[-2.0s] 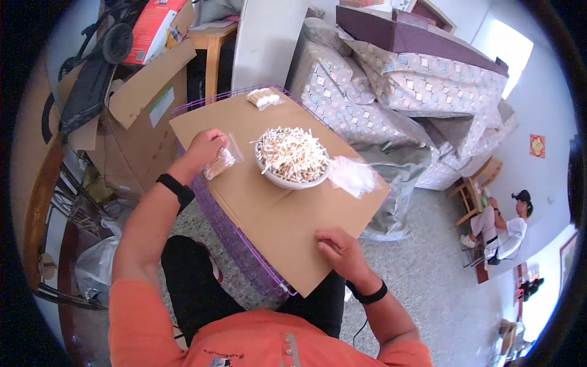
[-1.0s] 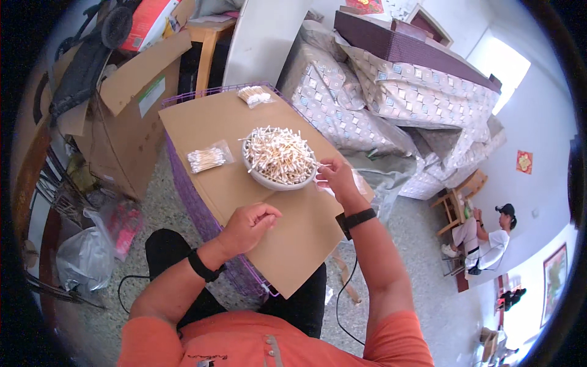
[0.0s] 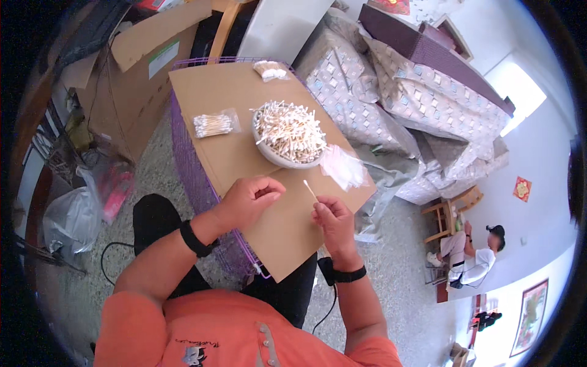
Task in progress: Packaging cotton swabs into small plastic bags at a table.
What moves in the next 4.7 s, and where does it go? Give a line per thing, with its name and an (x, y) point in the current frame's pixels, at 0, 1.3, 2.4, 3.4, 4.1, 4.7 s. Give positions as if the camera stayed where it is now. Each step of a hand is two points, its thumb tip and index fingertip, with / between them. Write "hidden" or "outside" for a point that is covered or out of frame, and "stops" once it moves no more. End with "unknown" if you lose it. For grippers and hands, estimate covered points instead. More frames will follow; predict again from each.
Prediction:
bunch of cotton swabs: (312, 192) (294, 212) (280, 209) (259, 181) (263, 184) (259, 191)
wooden cotton swab: hidden hidden hidden hidden (335, 154) (286, 203)
left hand: (276, 196)/(280, 193) (279, 211)/(280, 207) (277, 204)/(280, 203) (264, 186)/(274, 192) (268, 190)/(277, 192) (274, 200)/(280, 196)
right hand: (318, 205)/(317, 200) (297, 217)/(302, 215) (279, 222)/(282, 217) (332, 173)/(332, 167) (342, 159)/(343, 160) (297, 212)/(296, 210)

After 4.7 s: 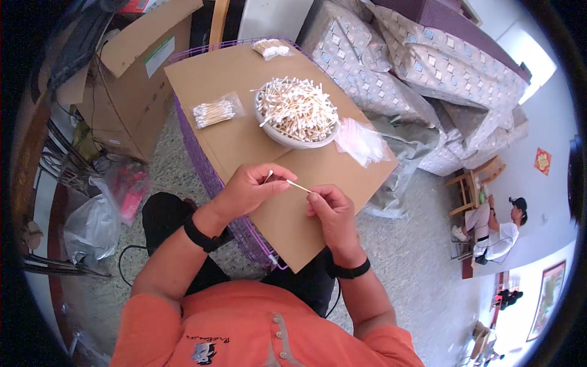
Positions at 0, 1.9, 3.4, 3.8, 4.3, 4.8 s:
bunch of cotton swabs: (269, 177) (269, 185) (272, 184) (287, 185) stops
wooden cotton swab: (300, 187) (296, 196) (285, 189) hidden hidden hidden
left hand: (286, 186)/(292, 181) (287, 195)/(292, 191) (287, 184)/(294, 191) (295, 190)/(302, 194) stops
right hand: (313, 195)/(311, 194) (296, 205)/(301, 202) (302, 205)/(304, 202) (295, 150)/(284, 134) (271, 133)/(265, 127) (305, 141)/(307, 135)

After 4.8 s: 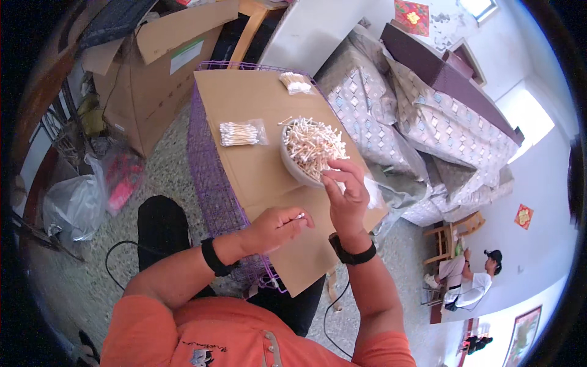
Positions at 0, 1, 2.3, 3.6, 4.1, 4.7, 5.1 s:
bunch of cotton swabs: (299, 217) (284, 212) (292, 227) (286, 209) (291, 215) stops
wooden cotton swab: (327, 172) (305, 228) (310, 232) (293, 225) (296, 230) hidden hidden
wooden cotton swab: hidden hidden hidden hidden hidden (332, 172) (340, 196)
left hand: (305, 223)/(309, 228) (299, 225)/(303, 221) (300, 238)/(300, 234) (293, 220)/(295, 223) (298, 219)/(301, 230) (301, 221)/(308, 224) (300, 219)/(309, 224)
right hand: (323, 181)/(326, 176) (311, 238)/(311, 234) (307, 237)/(308, 233) (293, 241)/(298, 238) (298, 240)/(300, 235) (333, 178)/(337, 171) (349, 204)/(351, 203)

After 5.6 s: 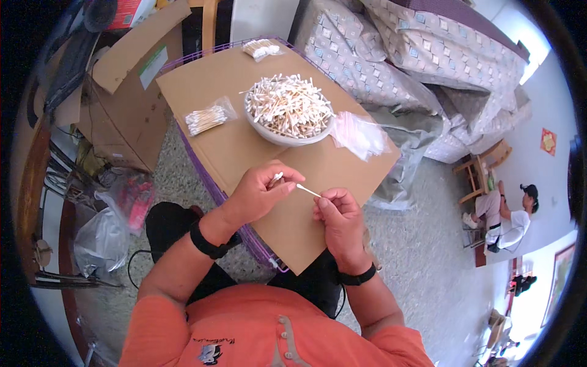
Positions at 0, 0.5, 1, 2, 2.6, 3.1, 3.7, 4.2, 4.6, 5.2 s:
bunch of cotton swabs: (275, 179) (270, 183) (272, 184) (285, 196) (272, 185) (279, 190) (280, 179) (284, 173) (292, 182) (266, 169)
wooden cotton swab: (311, 192) (301, 189) (300, 191) (307, 199) (294, 196) (297, 196) (289, 198) hidden hidden hidden
wooden cotton swab: hidden hidden hidden hidden hidden hidden hidden hidden (312, 119) (307, 179)
left hand: (292, 186)/(300, 181) (290, 189)/(294, 186) (291, 190)/(295, 186) (298, 205)/(295, 200) (291, 193)/(296, 192) (294, 199)/(302, 193) (288, 183)/(294, 195) (291, 180)/(293, 193) (300, 188)/(305, 194) (285, 174)/(293, 168)
right hand: (322, 199)/(324, 196) (309, 197)/(312, 192) (306, 199)/(310, 195) (305, 203)/(309, 197) (292, 206)/(297, 204) (292, 207)/(299, 207) (303, 210)/(303, 206) (314, 130)/(322, 123) (313, 122)/(319, 121) (313, 192)/(315, 192)

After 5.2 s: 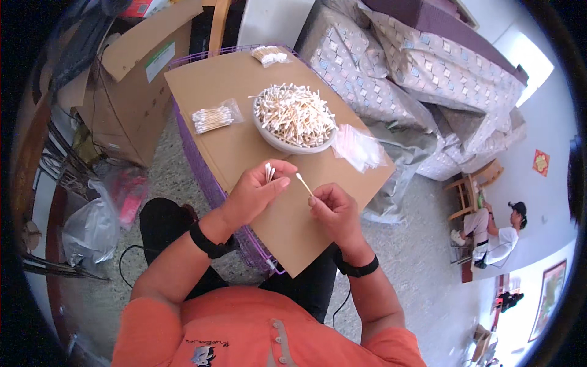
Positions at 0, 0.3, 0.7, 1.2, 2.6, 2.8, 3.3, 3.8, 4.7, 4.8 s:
bunch of cotton swabs: (269, 173) (269, 180) (269, 183) (269, 184) (272, 188) (264, 181) (271, 185) (287, 188) (290, 184) (291, 184)
wooden cotton swab: (306, 186) (297, 193) (295, 195) (296, 197) (294, 200) (289, 194) (293, 199) (291, 202) hidden hidden
left hand: (287, 179)/(295, 174) (291, 188)/(297, 182) (291, 191)/(296, 189) (290, 194)/(294, 192) (292, 197)/(297, 198) (285, 192)/(289, 191) (291, 194)/(296, 193) (295, 195)/(306, 190) stops
right hand: (312, 199)/(314, 199) (303, 205)/(306, 205) (302, 207)/(305, 205) (301, 208)/(306, 206) (290, 210)/(295, 208) (291, 210)/(294, 207) (291, 210)/(297, 209) (291, 212)/(296, 209) (317, 157)/(323, 148) (312, 152)/(320, 143)

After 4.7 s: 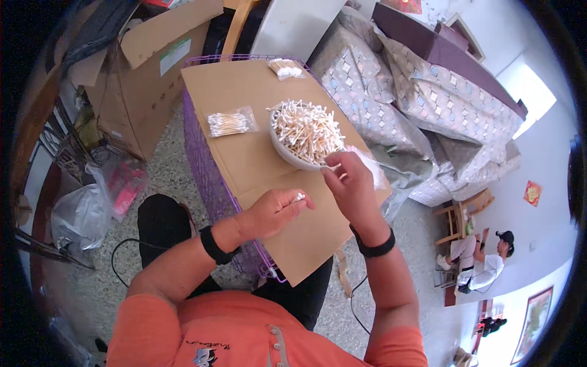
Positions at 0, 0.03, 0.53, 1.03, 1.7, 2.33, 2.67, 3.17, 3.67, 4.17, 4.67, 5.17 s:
bunch of cotton swabs: (299, 197) (300, 197) (304, 200) (299, 198) (284, 187) (283, 194) (284, 196) (292, 212) (286, 198) (282, 198) (277, 191) (284, 200)
wooden cotton swab: hidden hidden (315, 146) (319, 175) (314, 194) (300, 209) (303, 210) (314, 219) (298, 217) stops
left hand: (305, 204)/(311, 209) (306, 205)/(311, 209) (309, 205)/(314, 209) (305, 205)/(310, 211) (295, 191)/(303, 196) (299, 204)/(307, 205) (300, 207)/(306, 207) (302, 223)/(303, 219) (302, 207)/(305, 213) (297, 208)/(302, 212) (295, 203)/(299, 206) (301, 210)/(304, 214)
right hand: (327, 175)/(334, 167) (323, 170)/(332, 162) (313, 153)/(323, 149) (327, 190)/(332, 187) (322, 209)/(325, 207) (300, 223)/(303, 219) (306, 220)/(310, 219) (313, 222)/(317, 220) (295, 227)/(299, 225) (296, 226)/(301, 226) stops

